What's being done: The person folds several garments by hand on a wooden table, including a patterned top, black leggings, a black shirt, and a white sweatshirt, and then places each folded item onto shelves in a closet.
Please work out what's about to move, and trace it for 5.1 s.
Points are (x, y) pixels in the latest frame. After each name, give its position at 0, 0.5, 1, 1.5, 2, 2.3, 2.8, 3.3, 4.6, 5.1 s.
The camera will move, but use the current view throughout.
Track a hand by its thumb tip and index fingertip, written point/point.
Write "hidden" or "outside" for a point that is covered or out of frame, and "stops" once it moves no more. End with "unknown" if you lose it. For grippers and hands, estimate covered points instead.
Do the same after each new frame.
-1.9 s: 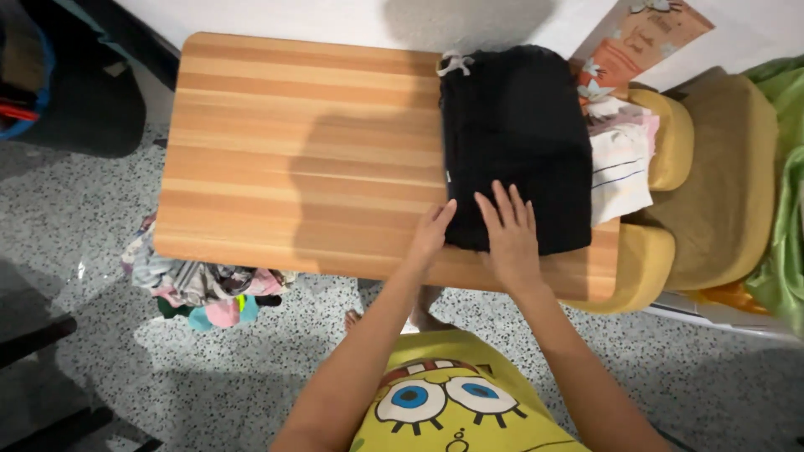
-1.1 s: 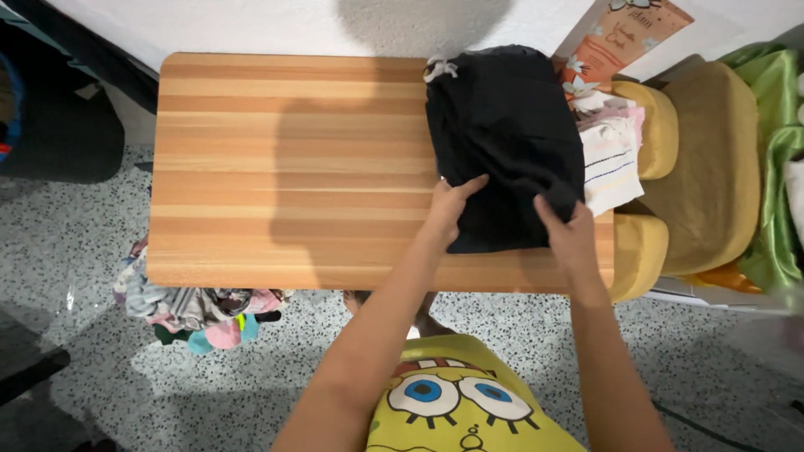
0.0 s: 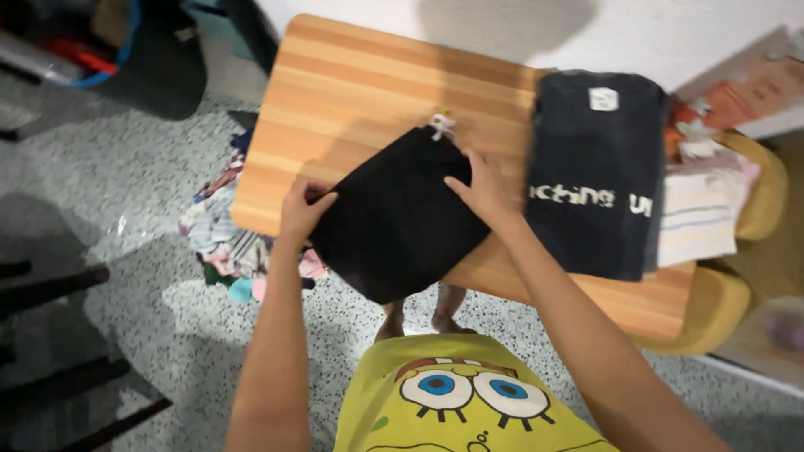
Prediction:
black drawstring shorts: (400, 213) (400, 211) (395, 213) (405, 191) (401, 210) (350, 229) (204, 386) outside outside outside
left hand: (334, 195)/(323, 189) (312, 231)/(302, 225) (339, 191)/(313, 179) (362, 195)/(343, 182) (355, 223)/(355, 212) (312, 249)/(313, 231) outside/(192, 431) outside outside outside
right hand: (449, 181)/(463, 152) (446, 154)/(443, 108) (435, 168)/(460, 137) (456, 107)/(485, 69) (458, 194)/(473, 184) (388, 210)/(400, 190) (201, 345)/(196, 321) outside outside outside

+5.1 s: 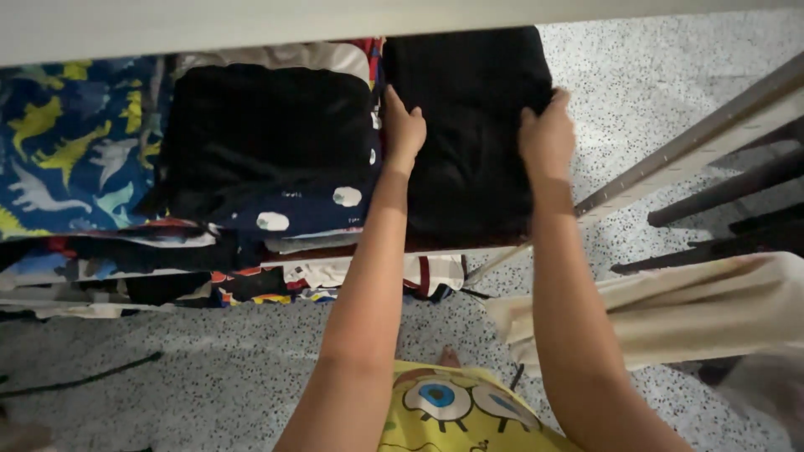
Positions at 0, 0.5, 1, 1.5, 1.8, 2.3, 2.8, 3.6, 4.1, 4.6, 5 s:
black garment with white and red bands: (270, 119) (270, 119) (260, 119) (401, 102) (473, 128) (474, 120) (482, 129) (446, 134) (446, 134) hidden hidden
left hand: (417, 113)/(388, 89) (415, 187)/(422, 133) (307, 163)/(308, 124) (397, 201)/(421, 181) (409, 147)/(435, 124) (433, 111)/(446, 100) (434, 164)/(394, 130) (544, 330)/(567, 313) outside outside outside
right hand: (523, 117)/(560, 98) (420, 113)/(417, 109) (346, 105)/(340, 117) (446, 42)/(443, 20) (537, 94)/(535, 75) (536, 119)/(543, 118) (515, 140)/(540, 107) (542, 333)/(582, 313) outside outside outside

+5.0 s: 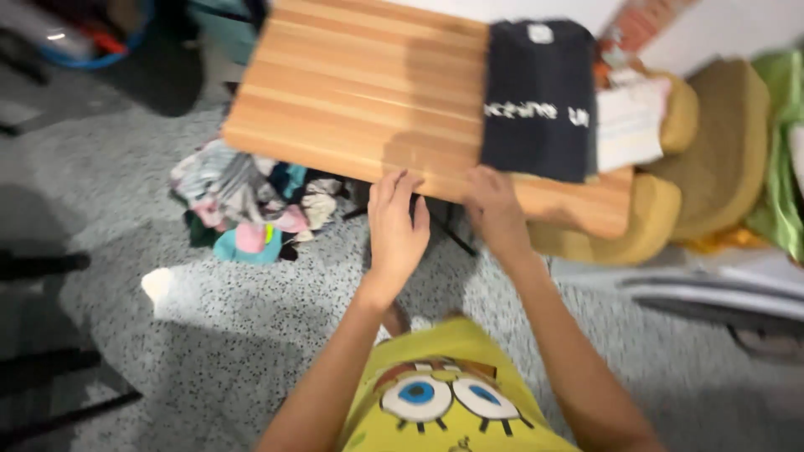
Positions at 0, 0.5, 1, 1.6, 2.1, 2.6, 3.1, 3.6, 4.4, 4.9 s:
folded dark T-shirt stack with white lettering: (539, 100) (539, 100) (539, 100) (539, 100) (538, 89) (536, 84) (479, 114) (459, 135) (397, 432) outside
left hand: (421, 201)/(418, 178) (463, 158)/(467, 142) (481, 178)/(480, 175) (486, 159)/(479, 160) (480, 157)/(471, 156) (490, 136)/(491, 136) (431, 151)/(425, 148) (421, 171)/(406, 165) outside outside
right hand: (468, 198)/(472, 171) (513, 161)/(513, 135) (538, 149)/(525, 128) (534, 167)/(530, 131) (604, 88)/(597, 61) (524, 146)/(528, 113) (450, 146)/(451, 127) (495, 92)/(490, 79) (402, 375)/(387, 363) outside

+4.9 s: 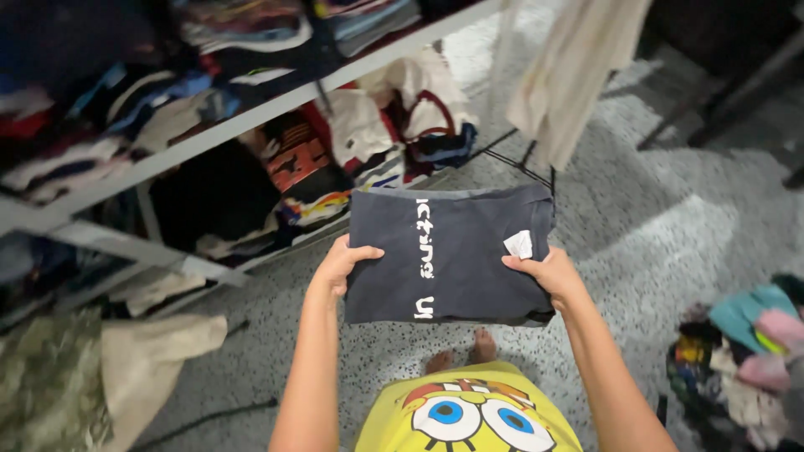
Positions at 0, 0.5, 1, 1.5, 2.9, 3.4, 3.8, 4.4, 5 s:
folded dark T-shirt stack with white lettering: (451, 255) (415, 250) (407, 247) (427, 258) (336, 190) (444, 107) outside outside outside
left hand: (379, 251)/(381, 239) (341, 263)/(341, 252) (362, 269)/(345, 232) (421, 264)/(418, 230) (279, 254)/(277, 226) (363, 105)/(371, 85) outside outside outside
right hand: (507, 261)/(513, 252) (471, 238)/(474, 230) (456, 239)/(463, 224) (456, 248)/(413, 206) (321, 127)/(323, 120) (474, 12)/(469, 10) outside outside outside

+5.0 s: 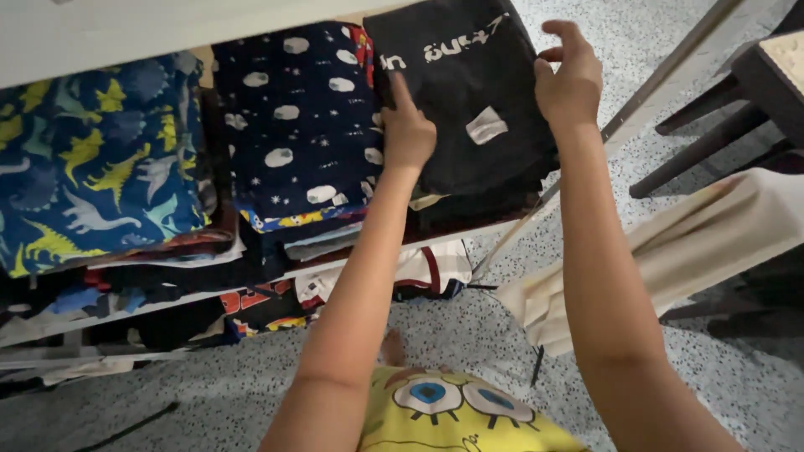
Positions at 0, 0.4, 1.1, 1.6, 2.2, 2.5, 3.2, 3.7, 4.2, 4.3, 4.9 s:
folded dark T-shirt stack with white lettering: (462, 98) (467, 97) (487, 110) stops
white red-collared shirt bundled with dark clothes: (436, 266) (436, 266) (436, 266) (436, 266) (436, 266) (436, 266) (436, 266) (436, 266) (436, 266) (430, 253) (422, 241)
left hand: (423, 115)/(392, 73) (453, 161)/(442, 117) (306, 323)/(279, 298) outside outside outside outside (362, 396)/(366, 380) (425, 305)/(434, 286) (424, 293)/(438, 273) (404, 226)/(403, 215)
right hand: (538, 69)/(548, 36) (529, 136)/(528, 108) (388, 304)/(381, 282) outside/(282, 436) outside outside outside (374, 420)/(397, 405) (424, 338)/(437, 329) (423, 333)/(435, 325) (419, 308)/(425, 302)

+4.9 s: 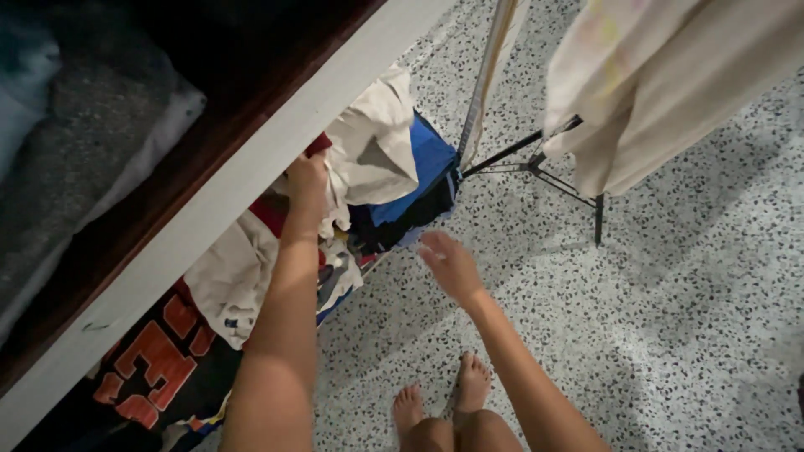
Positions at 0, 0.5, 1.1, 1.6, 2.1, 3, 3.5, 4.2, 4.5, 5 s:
white red-collared shirt bundled with dark clothes: (364, 148) (383, 150) (379, 142) (382, 155) (383, 149) (376, 203) (612, 416) hidden hidden hidden
left hand: (323, 144)/(310, 126) (411, 219)/(395, 157) (377, 194)/(379, 164) (363, 190)/(343, 196) (345, 181)/(350, 177) (333, 243)/(348, 232) (467, 361)/(499, 356) outside unknown
right hand: (422, 252)/(424, 238) (427, 242)/(427, 234) (438, 238)/(439, 229) (446, 174)/(468, 168) (413, 145)/(421, 140) (423, 212)/(415, 201) outside/(644, 397) unknown

